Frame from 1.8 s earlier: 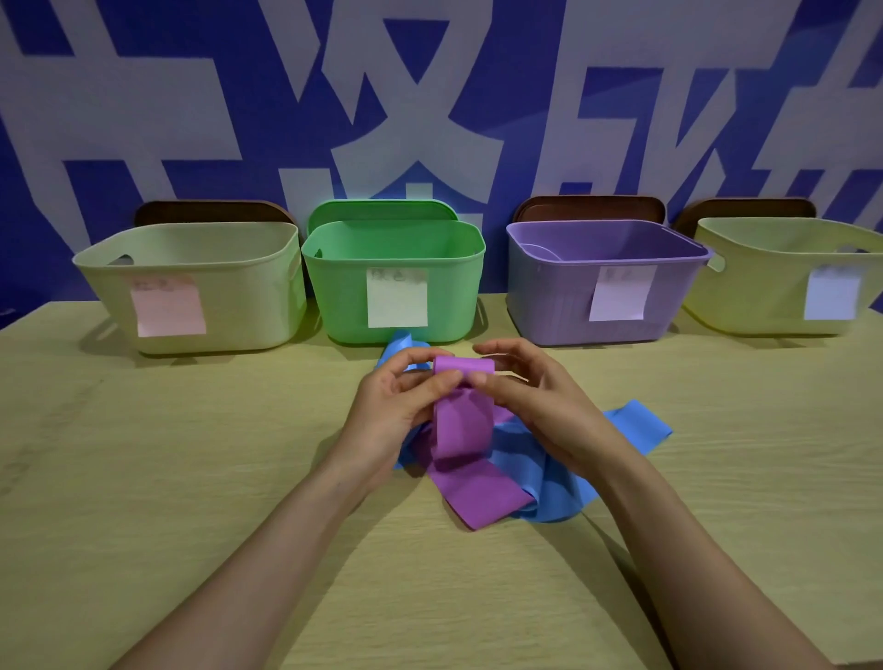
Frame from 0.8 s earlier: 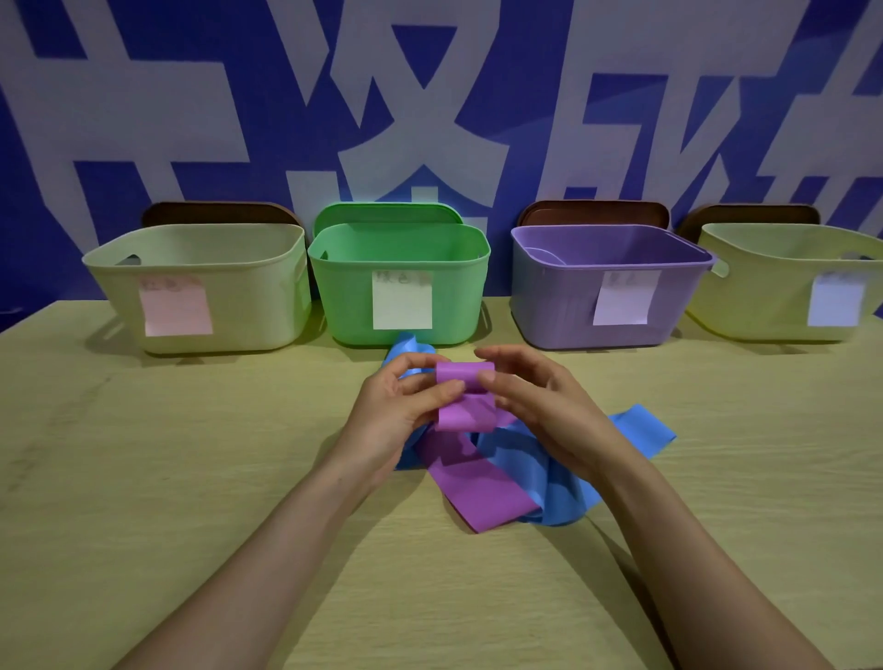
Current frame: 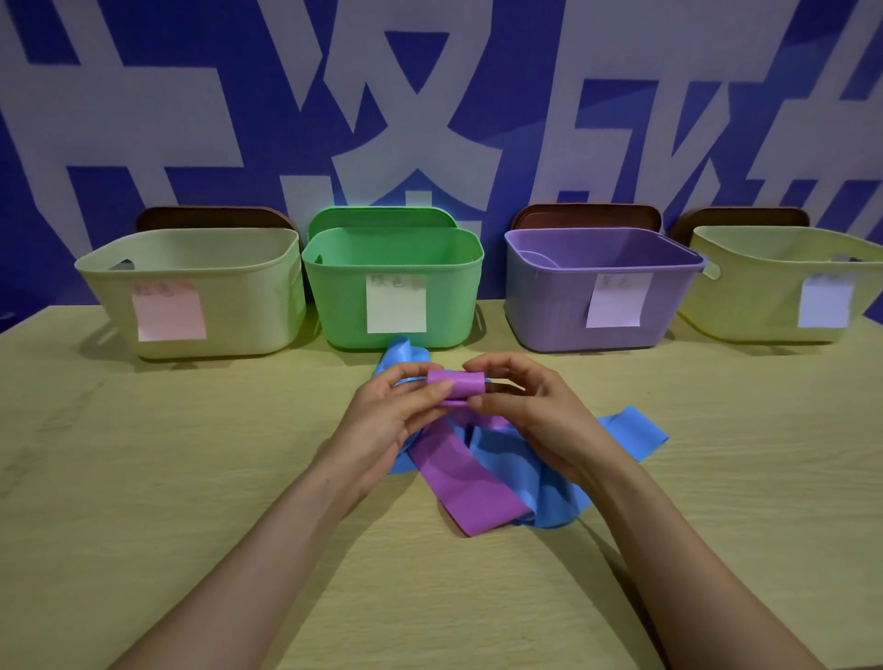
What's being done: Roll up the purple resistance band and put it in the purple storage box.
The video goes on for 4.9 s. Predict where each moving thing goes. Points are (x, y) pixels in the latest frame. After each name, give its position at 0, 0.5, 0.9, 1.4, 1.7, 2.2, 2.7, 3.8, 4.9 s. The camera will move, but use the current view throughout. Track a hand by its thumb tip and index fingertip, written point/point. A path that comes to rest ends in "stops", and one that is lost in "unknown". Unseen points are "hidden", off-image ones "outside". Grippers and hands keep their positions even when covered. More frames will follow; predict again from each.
purple resistance band: (457, 385) (493, 322) (544, 197) (558, 207) (556, 278) (541, 307) (541, 297) hidden hidden
purple resistance band: (459, 479) (459, 479) (459, 479) hidden hidden hidden hidden (456, 516) (494, 335)
blue resistance band: hidden (438, 420) (438, 420) (438, 420) (438, 420) (438, 420) (438, 420) (438, 420) (432, 390)
blue resistance band: (402, 356) (402, 356) (402, 356) (402, 356) (402, 356) (402, 356) (402, 356) (402, 356) (384, 447)
left hand: (448, 382)/(445, 367) (485, 332)/(478, 307) (538, 209)/(541, 207) (555, 226)/(562, 214) (548, 241)/(546, 241) (555, 259)/(529, 292) (547, 254)/(530, 281) (446, 416)/(443, 394) (432, 345)/(429, 348)
right hand: (468, 399)/(466, 367) (509, 316)/(508, 300) (549, 164)/(547, 171) (557, 211)/(554, 213) (557, 279)/(566, 274) (542, 302)/(547, 309) (544, 287)/(553, 290) (464, 412)/(465, 385) (576, 259)/(589, 261)

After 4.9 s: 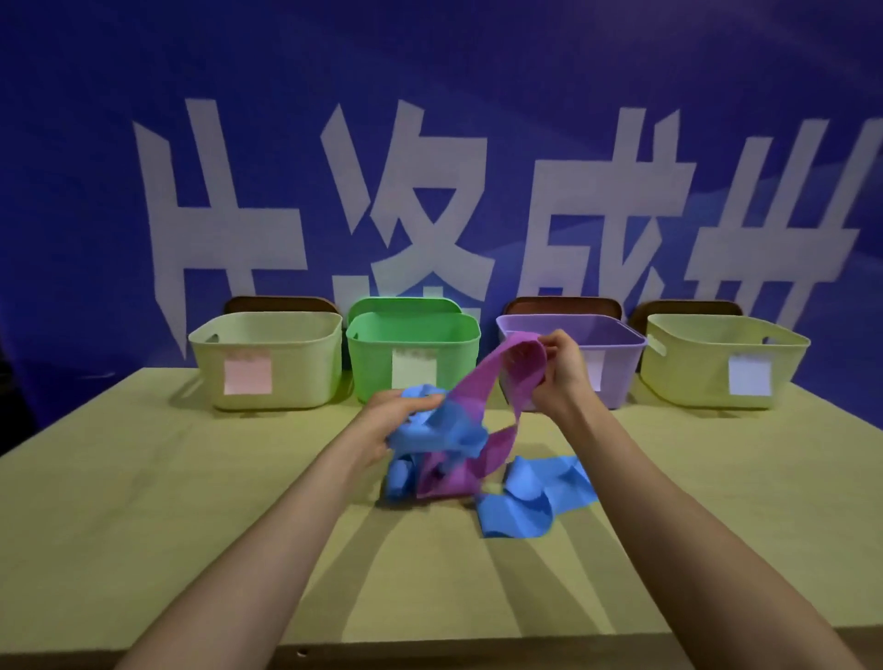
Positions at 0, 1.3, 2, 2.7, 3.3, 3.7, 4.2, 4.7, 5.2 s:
purple resistance band: (486, 394) (412, 378) (454, 422) (469, 435) (491, 384) (528, 424) (456, 557) (453, 532) (454, 516)
blue resistance band: (439, 431) (395, 508) stops
blue resistance band: (404, 467) (430, 410) stops
left hand: (439, 397)/(437, 400) (399, 323)/(411, 313) (420, 358)/(439, 347) (447, 361)/(445, 351) (479, 337)/(476, 317) (508, 275)/(517, 273) (446, 436)/(446, 437) (447, 420)/(443, 425) (443, 412)/(454, 416)
right hand: (535, 341)/(538, 344) (515, 357)/(514, 350) (512, 340)/(505, 367) (485, 429)/(483, 397) (486, 331)/(494, 323) (542, 280)/(547, 259) (464, 430)/(464, 427) (459, 415)/(456, 410) (463, 416)/(456, 416)

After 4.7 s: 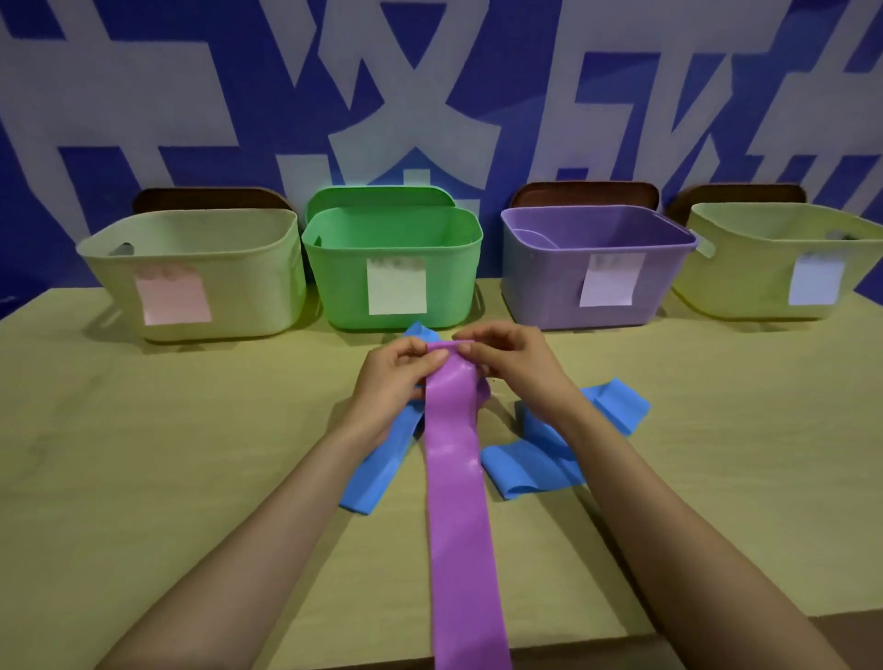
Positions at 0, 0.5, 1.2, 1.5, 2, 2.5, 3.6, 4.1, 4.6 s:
purple resistance band: (459, 504) (461, 490) (460, 485) (462, 484) (461, 486) (464, 485) (461, 484) (459, 475) (458, 472)
left hand: (444, 354)/(439, 361) (439, 345)/(454, 349) (445, 353)/(447, 351) (448, 355)/(450, 352) (448, 369)/(451, 351) (445, 362)/(446, 351) (447, 366)/(445, 355) (469, 388)/(447, 357) (464, 392)/(442, 363)
right hand: (460, 348)/(455, 341) (466, 349)/(456, 349) (454, 356)/(451, 346) (461, 350)/(454, 350) (462, 362)/(459, 357) (459, 367)/(455, 357) (458, 375)/(457, 354) (468, 345)/(466, 346) (460, 371)/(461, 353)

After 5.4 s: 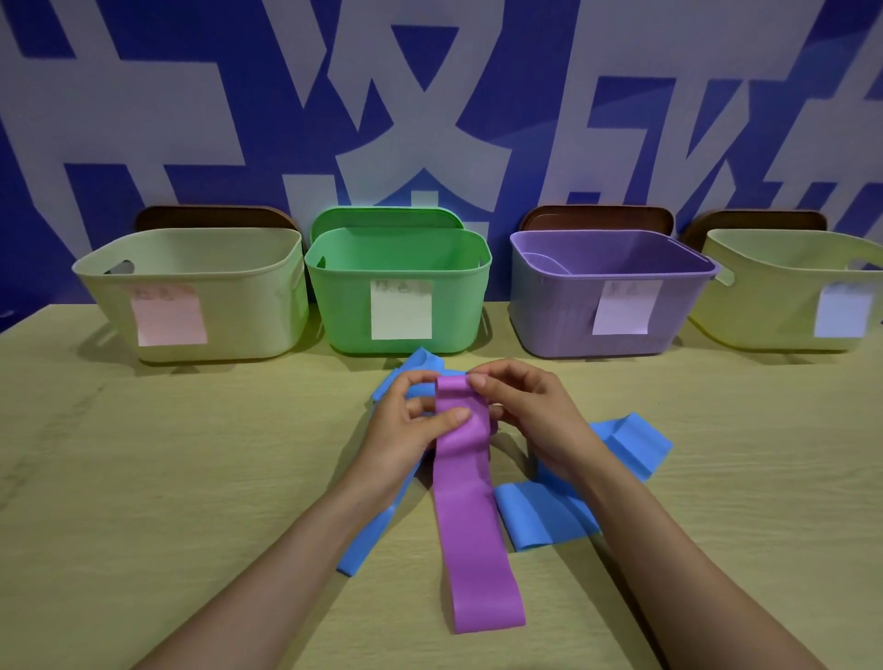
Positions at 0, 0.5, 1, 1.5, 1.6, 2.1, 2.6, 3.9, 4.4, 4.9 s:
purple resistance band: (466, 500) (464, 497) (467, 482) (462, 471) (463, 469) (467, 451) (462, 444) (462, 423) (463, 411) (462, 404)
left hand: (466, 409)/(449, 380) (466, 408)/(454, 391) (460, 405)/(448, 379) (461, 404)/(454, 385) (458, 394)/(456, 385) (461, 400)/(444, 377) (451, 386)/(445, 377) (450, 385)/(449, 377) (456, 398)/(448, 373) (459, 396)/(456, 378)
right hand: (471, 383)/(467, 379) (466, 411)/(467, 386) (467, 381)/(462, 386) (467, 409)/(469, 387) (468, 410)/(470, 386) (473, 374)/(467, 376) (470, 405)/(470, 381) (474, 408)/(475, 380) (478, 374)/(469, 379) (477, 407)/(472, 376)

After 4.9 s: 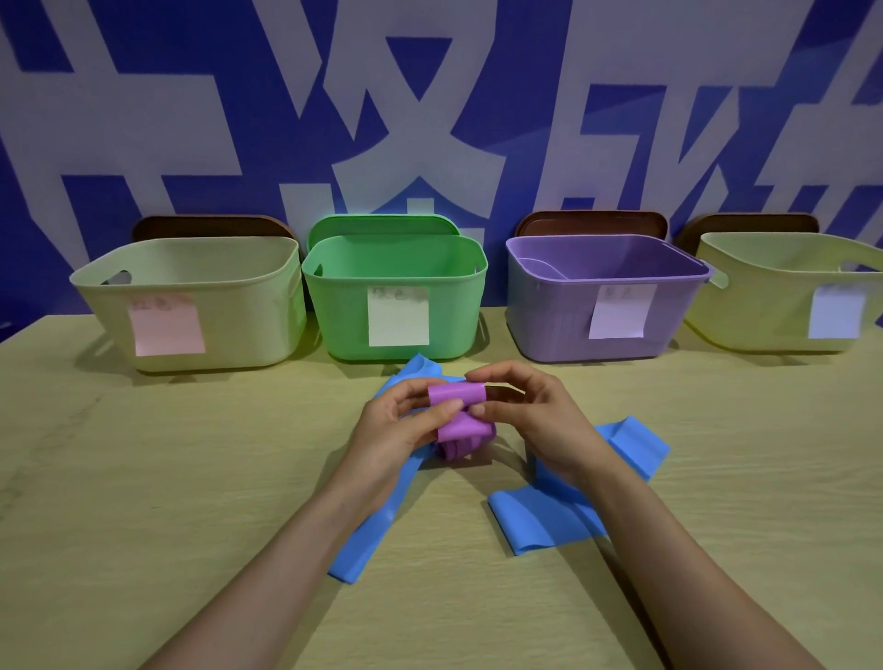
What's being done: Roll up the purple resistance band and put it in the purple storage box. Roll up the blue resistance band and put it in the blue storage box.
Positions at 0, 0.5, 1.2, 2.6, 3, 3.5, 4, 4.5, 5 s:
purple resistance band: (459, 410) (457, 406) (479, 378) (585, 185) (578, 284) (564, 312) (564, 313) (566, 300) (566, 300)
left hand: (456, 402)/(453, 384) (453, 406)/(445, 383) (478, 383)/(485, 363) (578, 200)/(575, 187) (549, 271)/(559, 267) (543, 290)/(554, 278) (545, 290)/(554, 278) (554, 214)/(560, 207) (484, 297)/(487, 285)
right hand: (474, 413)/(469, 382) (471, 383)/(465, 392) (489, 372)/(491, 331) (589, 183)/(589, 185) (575, 283)/(585, 282) (562, 309)/(571, 311) (558, 305)/(570, 311) (595, 179)/(593, 190) (518, 264)/(516, 256)

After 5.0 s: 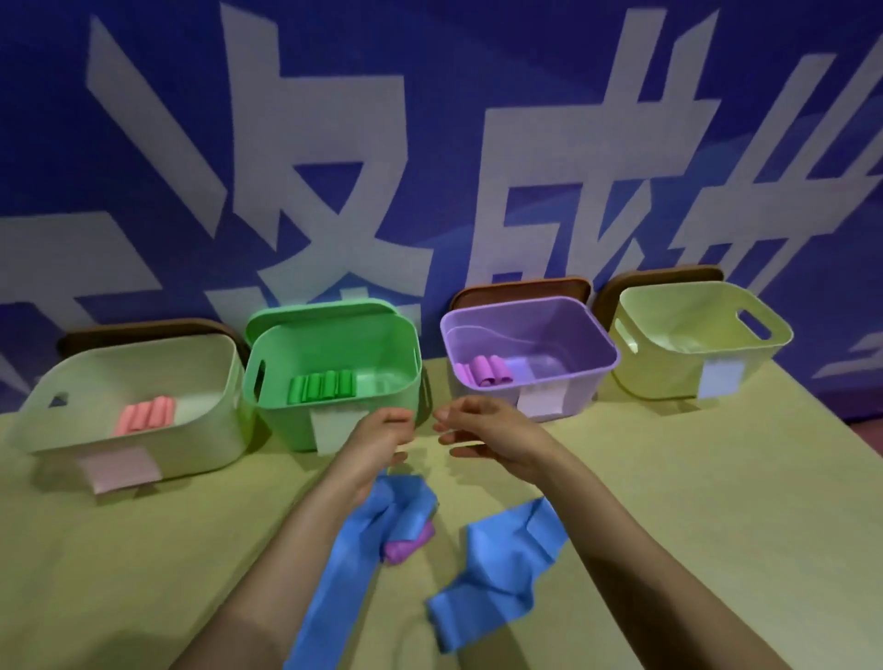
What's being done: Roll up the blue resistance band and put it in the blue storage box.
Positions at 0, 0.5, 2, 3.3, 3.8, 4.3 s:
blue resistance band: (356, 553) (351, 584) (426, 573) (429, 550) outside (436, 626)
left hand: (414, 431)/(417, 412) (402, 519)/(393, 491) (412, 570)/(405, 539) (420, 535)/(419, 507) outside (393, 548)/(394, 549)
right hand: (439, 417)/(436, 416) (410, 518)/(407, 484) (430, 521)/(425, 521) (415, 508)/(403, 493) (434, 665)/(431, 658) (394, 537)/(397, 540)

